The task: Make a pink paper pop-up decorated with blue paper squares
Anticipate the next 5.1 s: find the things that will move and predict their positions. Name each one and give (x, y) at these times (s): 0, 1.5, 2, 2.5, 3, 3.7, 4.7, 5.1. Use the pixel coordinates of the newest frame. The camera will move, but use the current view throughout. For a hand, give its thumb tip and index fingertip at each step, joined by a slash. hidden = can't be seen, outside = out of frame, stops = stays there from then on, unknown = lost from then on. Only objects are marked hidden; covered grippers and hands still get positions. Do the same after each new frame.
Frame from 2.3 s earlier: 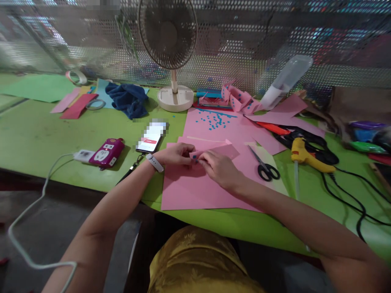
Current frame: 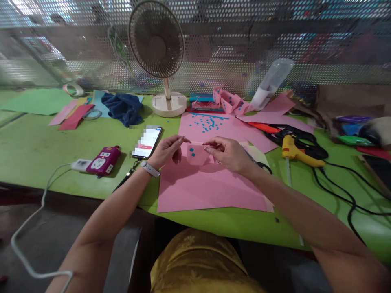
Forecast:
folded pink paper pop-up: (205, 154) (205, 148) (206, 148) (207, 148) (205, 141) (213, 152) stops
small blue paper square: (193, 154) (200, 147) (201, 147) (200, 147) (195, 140) (197, 154) stops
left hand: (183, 137)/(189, 142) (195, 149)/(199, 150) (196, 150)/(199, 151) (197, 150)/(199, 152) (192, 145)/(191, 146) (179, 132)/(180, 141) (183, 134)/(185, 144) (183, 134)/(184, 145)
right hand: (205, 149)/(203, 147) (201, 147)/(210, 149) (203, 145)/(208, 147) (206, 137)/(212, 141) (210, 141)/(212, 142) (222, 125)/(220, 126) (217, 124)/(217, 124) (217, 124)/(216, 124)

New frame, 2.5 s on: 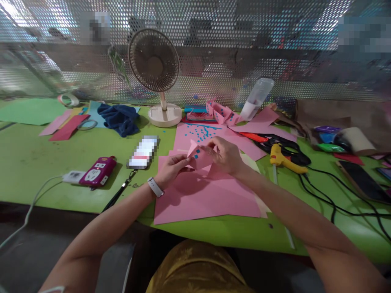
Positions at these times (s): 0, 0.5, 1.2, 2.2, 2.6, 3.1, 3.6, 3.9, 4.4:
small blue paper square: (196, 156) (191, 149) (194, 163) stops
left hand: (193, 159)/(195, 161) (188, 155)/(188, 156) (176, 142)/(177, 151) (179, 144)/(181, 154) (180, 145)/(181, 154) (181, 145)/(181, 154) stops
right hand: (202, 147)/(207, 151) (205, 151)/(207, 151) (216, 135)/(214, 135) (211, 134)/(211, 134) (211, 133)/(210, 134) (211, 133)/(209, 133) (211, 133)/(210, 133) (211, 134)/(209, 134) (200, 140)/(198, 139)

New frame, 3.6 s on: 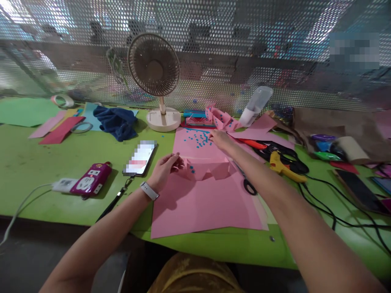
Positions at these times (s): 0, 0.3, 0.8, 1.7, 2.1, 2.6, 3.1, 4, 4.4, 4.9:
yellow hot glue gun: (283, 167) (283, 167) (283, 167) (283, 167) (283, 167) (283, 167) (279, 164) (282, 164) (304, 147) (229, 177)
left hand: (182, 153)/(182, 162) (182, 154)/(182, 163) (183, 154)/(183, 164) (182, 154)/(182, 164) (182, 153)/(182, 162) (185, 162)/(192, 165) (182, 158)/(187, 155) (193, 157)/(195, 157) stops
right hand: (211, 139)/(209, 138) (210, 140)/(209, 139) (200, 146)/(198, 145) (199, 146)/(198, 146) (202, 141)/(200, 142) (192, 167)/(190, 166) (268, 165)/(267, 158) (286, 170)/(288, 154) (285, 157)/(291, 151) (222, 190)/(219, 184)

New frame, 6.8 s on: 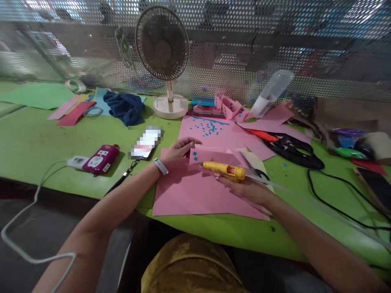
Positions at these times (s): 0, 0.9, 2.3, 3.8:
yellow hot glue gun: (225, 170) (257, 157) (294, 157) (294, 157)
small blue paper square: hidden hidden (196, 138) (205, 152)
left hand: (197, 142)/(200, 144) (196, 143)/(199, 143) (191, 138)/(199, 134) (195, 169)/(189, 175)
right hand: (217, 177)/(211, 170) (240, 165)/(239, 160) (196, 143)/(197, 145) (207, 155)/(206, 154)

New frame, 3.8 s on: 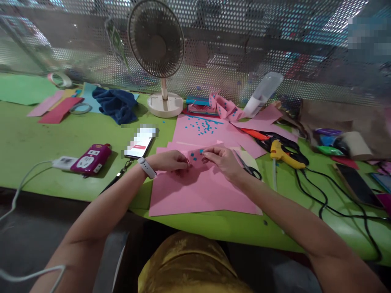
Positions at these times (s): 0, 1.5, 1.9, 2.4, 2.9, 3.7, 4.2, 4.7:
folded pink paper pop-up: (203, 157) (205, 144) (207, 143) stops
small blue paper square: (195, 159) (198, 143) (198, 143) (197, 143) (198, 144) stops
left hand: (191, 168)/(186, 174) (194, 147)/(192, 149) (195, 148)/(190, 151) (197, 149)/(192, 149) (199, 150)/(195, 147) (200, 152)/(196, 149) stops

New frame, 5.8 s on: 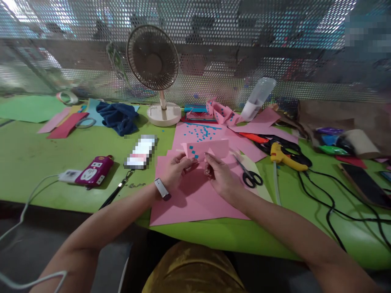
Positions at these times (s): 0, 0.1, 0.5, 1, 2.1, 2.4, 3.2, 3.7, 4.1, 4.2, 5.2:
folded pink paper pop-up: (206, 150) (206, 150) (202, 151) (207, 154) (209, 155) (210, 155) (208, 153) (199, 147) (198, 150) (198, 151) (198, 146)
small blue paper square: (194, 152) (194, 152) (190, 156) (195, 155) (197, 157) (196, 157) (194, 152) (186, 147) (180, 144) (180, 145) (181, 138)
small blue paper square: (197, 157) (197, 157) (193, 160) (197, 160) (199, 161) (198, 162) (195, 157) (186, 152) (180, 149) (179, 149) (180, 144)
left hand: (195, 159)/(191, 156) (195, 159)/(190, 156) (197, 159)/(193, 155) (193, 154)/(192, 155) (200, 162)/(195, 154) (199, 161)/(193, 153) (195, 155)/(190, 150) (180, 143)/(175, 143) (180, 144)/(176, 144) (180, 144)/(176, 143) (159, 136)/(164, 136)
right hand: (205, 155)/(205, 159) (206, 155)/(205, 157) (202, 158)/(201, 160) (205, 157)/(204, 161) (200, 156)/(207, 165) (199, 159)/(205, 165) (199, 159)/(202, 169) (226, 140)/(221, 151) (219, 142)/(214, 144) (220, 143)/(210, 152) (216, 146)/(216, 157)

